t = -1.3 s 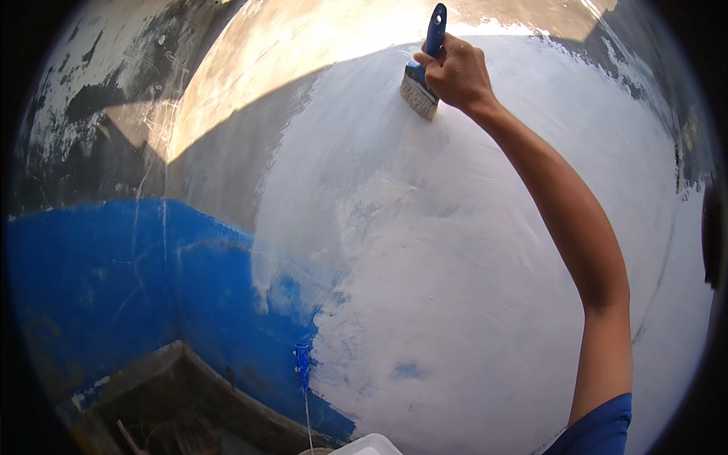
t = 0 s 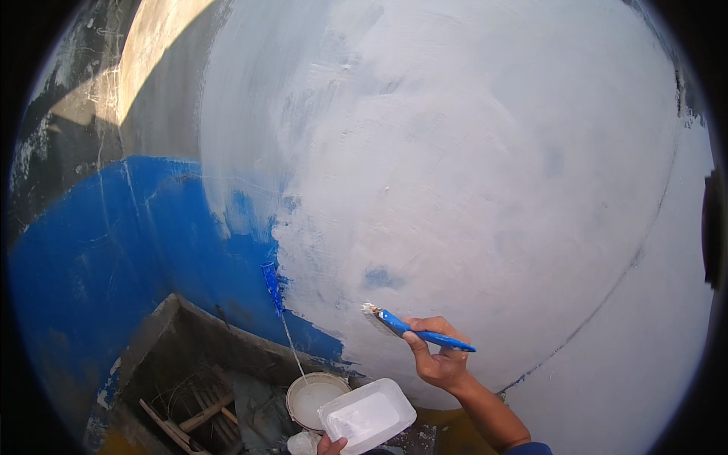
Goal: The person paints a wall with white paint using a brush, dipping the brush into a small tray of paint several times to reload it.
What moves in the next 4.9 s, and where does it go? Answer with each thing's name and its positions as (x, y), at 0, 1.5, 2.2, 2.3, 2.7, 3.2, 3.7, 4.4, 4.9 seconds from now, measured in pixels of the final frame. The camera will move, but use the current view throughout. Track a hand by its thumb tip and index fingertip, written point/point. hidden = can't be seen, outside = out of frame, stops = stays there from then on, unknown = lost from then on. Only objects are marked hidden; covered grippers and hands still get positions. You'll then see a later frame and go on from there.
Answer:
blue-handled paintbrush: (407, 330) (521, 413) (513, 418) (513, 417) (520, 416) (518, 416) (516, 392) (497, 391) (516, 397)
white plastic paint tray: (366, 416) (479, 423) (477, 426) (477, 426) (478, 420) (477, 421) (454, 395) (438, 402) (453, 412)
left hand: (346, 437)/(343, 422) (462, 442)/(461, 424) (459, 444)/(458, 427) (458, 442)/(458, 426) (458, 435)/(460, 422) (460, 437)/(461, 425) (435, 435)/(434, 424) (418, 423)/(421, 413) (433, 432)/(434, 419)
right hand: (409, 336)/(416, 325) (523, 411)/(523, 410) (520, 411)/(519, 413) (519, 412)/(518, 413) (527, 410)/(526, 411) (521, 415)/(521, 414) (513, 393)/(509, 398) (503, 387)/(499, 383) (521, 398)/(520, 390)

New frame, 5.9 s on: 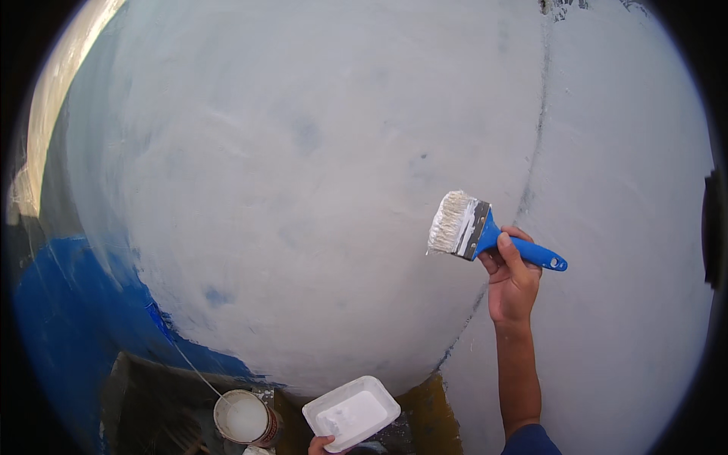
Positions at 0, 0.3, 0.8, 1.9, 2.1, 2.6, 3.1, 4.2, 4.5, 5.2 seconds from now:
blue-handled paintbrush: (491, 235) (448, 141) (498, 148) (403, 316) (440, 244) (325, 321) (357, 177) (372, 125) (474, 27) (518, 11)
white plastic paint tray: (351, 414) (339, 419) (329, 422) (334, 424) (331, 426) (332, 420) (316, 428) (304, 427) (296, 420) (304, 423)
left hand: (329, 436)/(334, 423) (321, 442)/(324, 428) (311, 446)/(311, 431) (314, 450)/(316, 436) (312, 449)/(313, 434) (311, 443)/(313, 428) (299, 451)/(301, 437) (283, 451)/(287, 436) (273, 449)/(275, 433) (278, 450)/(282, 435)
right hand: (507, 238)/(506, 229) (443, 160)/(443, 147) (491, 157)/(494, 151) (413, 302)/(409, 297) (435, 249)/(441, 242) (330, 316)/(326, 309) (353, 195)/(352, 190) (375, 129)/(376, 126) (476, 44)/(470, 34) (504, 22)/(505, 14)

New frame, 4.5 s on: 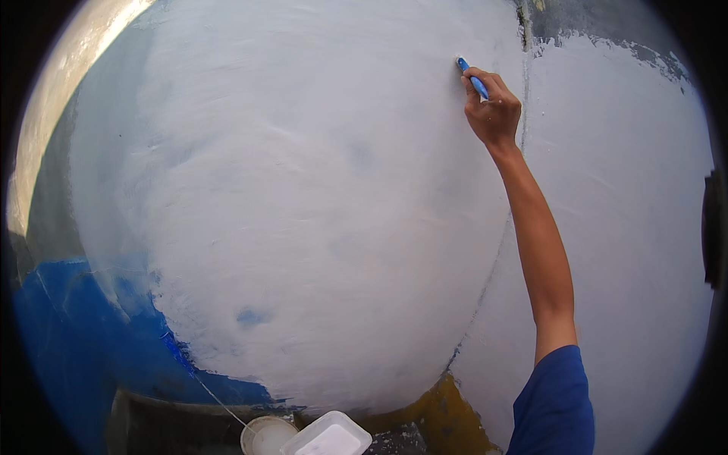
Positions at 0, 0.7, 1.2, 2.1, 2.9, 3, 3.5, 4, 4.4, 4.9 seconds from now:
blue-handled paintbrush: (470, 76) (501, 62) (382, 132) (296, 296) (290, 376) (312, 377) (367, 408) (384, 412) (348, 436) (341, 446)
white plastic paint tray: (329, 439) (337, 440) (326, 445) (327, 448) outside outside (325, 445) (332, 443) (344, 441) (349, 442)
left hand: outside outside outside outside outside outside outside/(307, 450) outside/(319, 448) outside/(329, 445) outside/(332, 445)
right hand: (471, 88)/(467, 82) (490, 70)/(491, 65) (386, 142)/(385, 140) (301, 307)/(298, 303) (295, 379)/(293, 373) (314, 381)/(315, 375) (374, 398)/(373, 400) (390, 405)/(389, 404) (347, 435)/(349, 432) (340, 446)/(342, 445)

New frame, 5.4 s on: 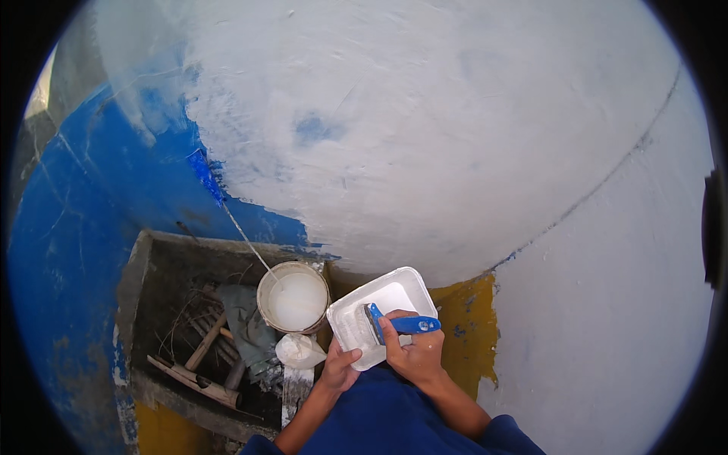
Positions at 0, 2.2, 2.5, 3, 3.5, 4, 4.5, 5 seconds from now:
blue-handled paintbrush: (389, 324) (438, 309) (439, 316) (425, 332) (394, 353) (389, 344) (383, 280) (375, 141)
white plastic paint tray: (381, 317) (373, 321) (371, 322) (368, 320) (359, 313) (355, 309) (344, 308) (327, 319)
left hand: (357, 350)/(360, 317) (350, 346)/(351, 318) (348, 347)/(349, 318) (342, 345)/(346, 318) (329, 341)/(338, 314) (326, 340)/(337, 314) (320, 336)/(326, 310) (305, 347)/(311, 322)
right hand: (384, 321)/(387, 321) (445, 304)/(445, 303) (448, 302)/(450, 308) (423, 338)/(425, 334) (401, 368)/(394, 366) (399, 361)/(390, 358) (384, 288)/(385, 284) (381, 153)/(375, 143)

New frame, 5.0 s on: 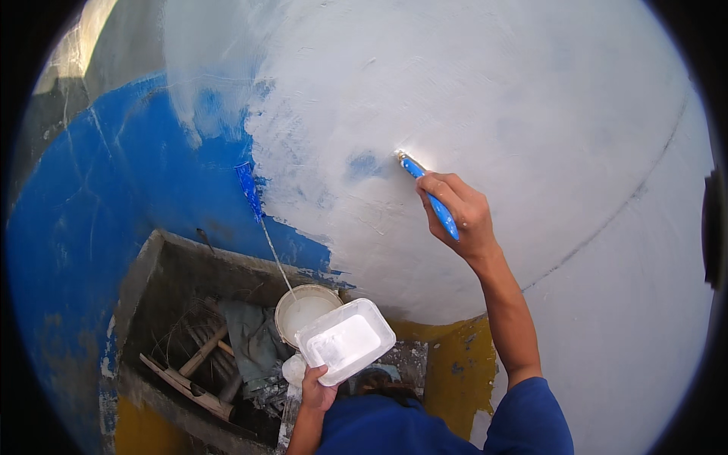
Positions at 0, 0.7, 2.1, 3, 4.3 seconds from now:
blue-handled paintbrush: (423, 184) (373, 268) (369, 210) (393, 266) (426, 237)
white plastic paint tray: (345, 341) (319, 351) hidden (325, 354) (347, 349)
left hand: (322, 366)/(327, 344) (298, 377)/(302, 353) unknown
right hand: (426, 194)/(424, 186) (377, 282)/(371, 272) (363, 226)/(360, 217) (395, 276)/(390, 266) (426, 253)/(422, 241)

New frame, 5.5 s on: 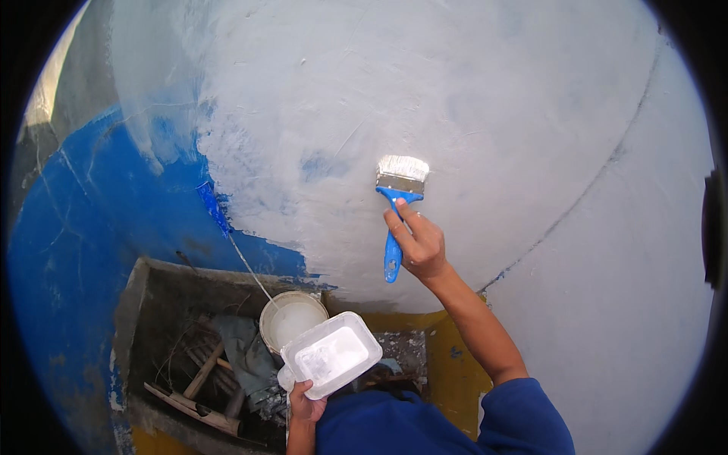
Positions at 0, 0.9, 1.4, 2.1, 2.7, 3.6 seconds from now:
blue-handled paintbrush: (398, 208) (424, 313) (382, 339) (371, 351) (396, 331) (379, 334)
white plastic paint tray: (331, 355) (361, 341) (372, 342) (368, 340) (367, 338) (372, 344)
left hand: (307, 381)/(311, 356) (334, 368)/(341, 342) (348, 366)/(352, 341) (343, 369)/(347, 342) (346, 363)/(348, 340) (352, 367)/(352, 343)
right hand: (397, 228)/(392, 216) (444, 298)/(433, 306) (379, 334)/(383, 336) (367, 347)/(372, 346) (388, 329)/(393, 330) (380, 328)/(384, 328)

